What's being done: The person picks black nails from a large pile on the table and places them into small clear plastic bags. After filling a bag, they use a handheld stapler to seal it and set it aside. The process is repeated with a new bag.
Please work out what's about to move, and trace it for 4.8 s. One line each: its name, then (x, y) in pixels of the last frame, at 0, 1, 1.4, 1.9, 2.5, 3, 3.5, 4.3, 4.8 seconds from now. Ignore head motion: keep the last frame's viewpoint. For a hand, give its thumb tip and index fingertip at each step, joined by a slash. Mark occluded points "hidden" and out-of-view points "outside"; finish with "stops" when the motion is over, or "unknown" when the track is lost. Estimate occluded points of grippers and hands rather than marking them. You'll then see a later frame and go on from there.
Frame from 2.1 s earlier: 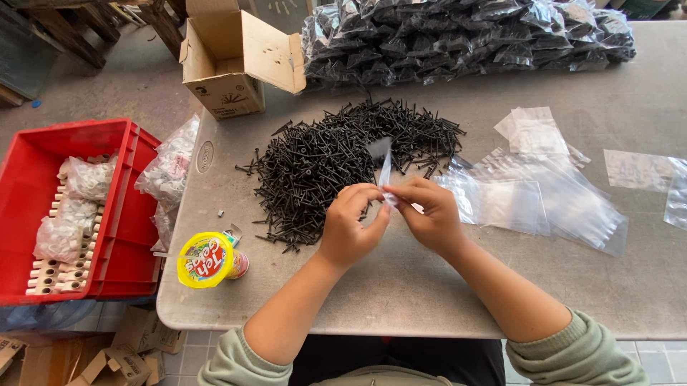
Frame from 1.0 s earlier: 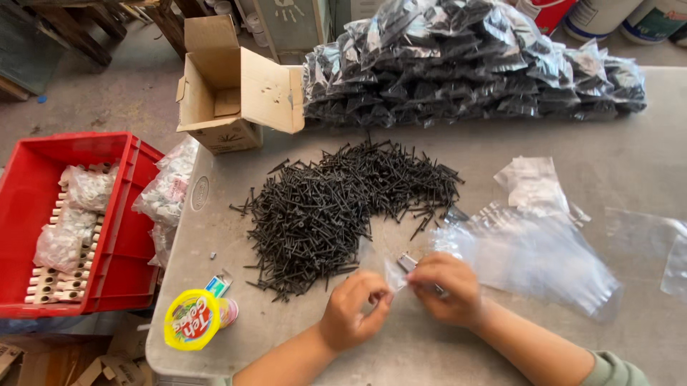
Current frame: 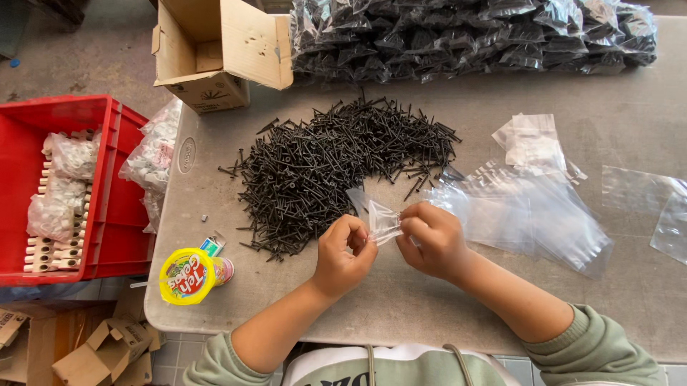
small clear plastic bag: (376, 217) (385, 231) (395, 232) (387, 227) (363, 214) (423, 278) (369, 298) (334, 197) (343, 217)
left hand: (372, 236)/(363, 241) (366, 221)/(376, 227) (392, 243)/(397, 241) (385, 233)/(379, 225) (355, 212)/(360, 216) (409, 281)/(403, 280) (359, 308)/(358, 311) (325, 213)/(325, 204) (337, 226)/(344, 222)
right hand: (402, 224)/(406, 234) (398, 224)/(395, 209) (401, 233)/(405, 243) (392, 233)/(399, 239) (400, 236)/(393, 211) (428, 284)/(413, 263) (380, 285)/(382, 283) (375, 207)/(376, 196) (379, 196)/(376, 195)

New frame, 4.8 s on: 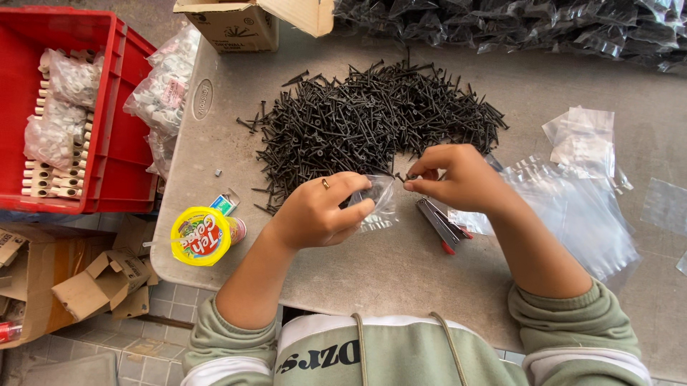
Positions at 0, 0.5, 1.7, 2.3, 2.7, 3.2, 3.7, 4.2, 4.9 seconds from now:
small clear plastic bag: (372, 202) (379, 205) (373, 207) (371, 202) (372, 202) (365, 208) (357, 202) stops
black nail: (400, 178) (382, 199) hidden hidden hidden hidden hidden hidden hidden
black nail: hidden hidden (403, 164) (390, 176) hidden hidden hidden hidden hidden
left hand: (365, 210)/(373, 206) (378, 217)/(382, 220) (365, 220)/(374, 217) (370, 221)/(374, 218) (366, 221)/(366, 227) (366, 228)/(366, 224) (350, 228)/(353, 219) (357, 218)/(362, 213) (355, 221)/(352, 223)
right hand: (411, 181)/(407, 178) (384, 212)/(386, 185) (415, 171)/(420, 172) (405, 179)/(403, 171) (408, 172)/(411, 172) (400, 176)/(402, 176) (388, 187)/(390, 180) (390, 207)/(396, 207) (382, 189)/(392, 171)

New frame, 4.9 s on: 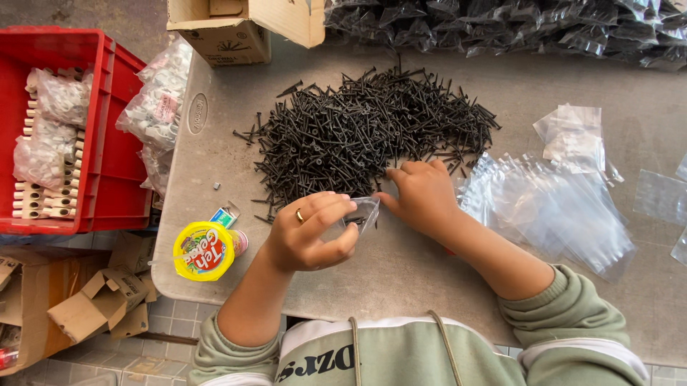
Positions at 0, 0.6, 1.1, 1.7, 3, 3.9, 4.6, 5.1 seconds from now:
small clear plastic bag: (362, 212) (373, 213) (374, 208) (376, 208) (371, 208) (359, 211) (329, 204) (365, 220)
left hand: (359, 230)/(356, 231) (371, 234)/(369, 230) (371, 224)/(373, 221) (376, 225)/(379, 220) (373, 224)/(374, 222) (357, 234)/(360, 225) (327, 225)/(328, 220) (366, 238)/(368, 236)
right hand: (382, 195)/(390, 176) (405, 193)/(411, 190) (406, 190)/(411, 190) (403, 197)/(406, 192) (385, 207)/(383, 199) (398, 191)/(398, 187) (357, 215)/(370, 206) (414, 191)/(411, 183)

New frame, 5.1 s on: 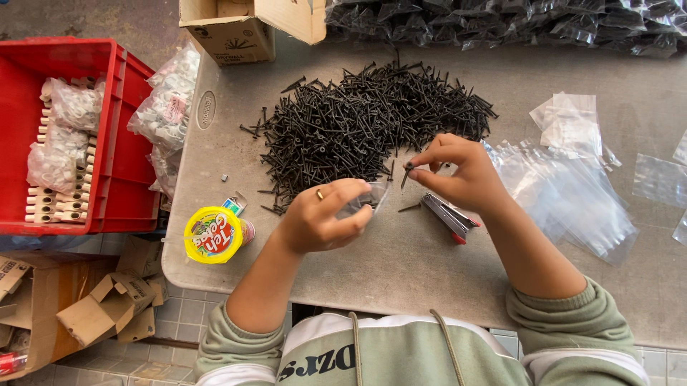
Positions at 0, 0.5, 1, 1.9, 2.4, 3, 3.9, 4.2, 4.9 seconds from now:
black nail: hidden hidden (412, 155) (418, 176) hidden hidden hidden hidden hidden
left hand: (368, 216)/(370, 215) (372, 213)/(375, 212) (377, 209)/(382, 208) (377, 210)/(384, 210) (374, 211)/(379, 210) (374, 215)/(378, 211) (365, 206)/(369, 201) (367, 212)/(373, 205) (369, 211)/(376, 208)
right hand: (413, 174)/(411, 166) (417, 173)/(416, 171) (416, 160)/(423, 156) (420, 177)/(419, 174) (440, 158)/(444, 157) (422, 169)/(431, 170) (390, 185)/(395, 181) (409, 176)/(417, 176) (424, 174)/(423, 170)

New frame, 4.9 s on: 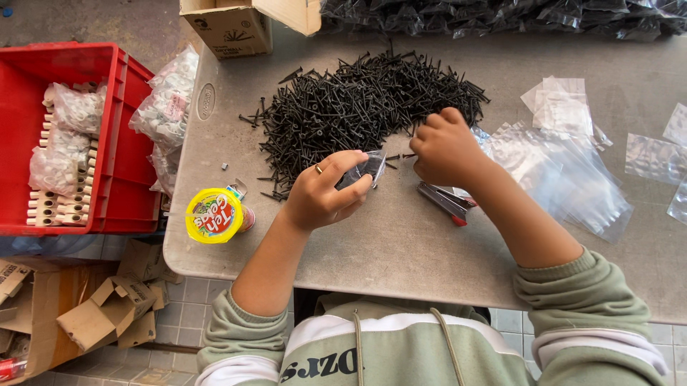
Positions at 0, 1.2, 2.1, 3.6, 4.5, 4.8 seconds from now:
small clear plastic bag: (365, 170) (394, 160) (368, 150) (383, 166) stops
left hand: (366, 183)/(373, 180) (388, 174)/(391, 170) (370, 165)/(374, 161) (381, 179)/(386, 177) stops
right hand: (420, 155)/(419, 151) (436, 148)/(443, 146) (388, 170)/(394, 165) (418, 177)/(413, 167) (450, 128)/(466, 135) (445, 153)/(454, 152)

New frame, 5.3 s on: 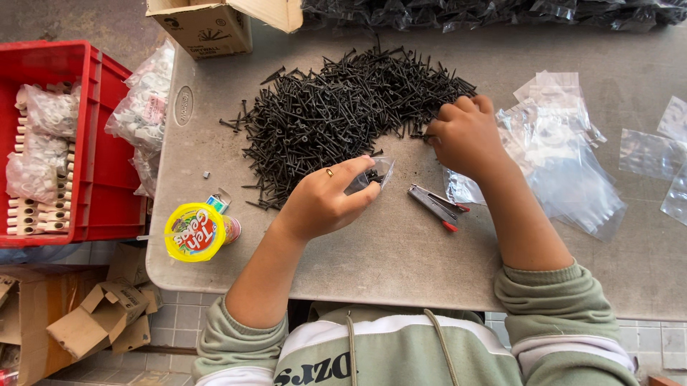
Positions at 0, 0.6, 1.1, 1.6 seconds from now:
small clear plastic bag: (371, 175) (373, 174) (379, 177) (406, 171)
stack of empty clear plastic bags: (550, 168) (550, 168) (555, 161) (604, 145)
left hand: (371, 191)/(372, 187) (372, 191)/(374, 188) (379, 190)/(381, 190) (403, 190)/(406, 188)
right hand: (434, 141)/(435, 134) (389, 170)/(387, 154) (488, 165)/(492, 154) (507, 160)/(513, 149)

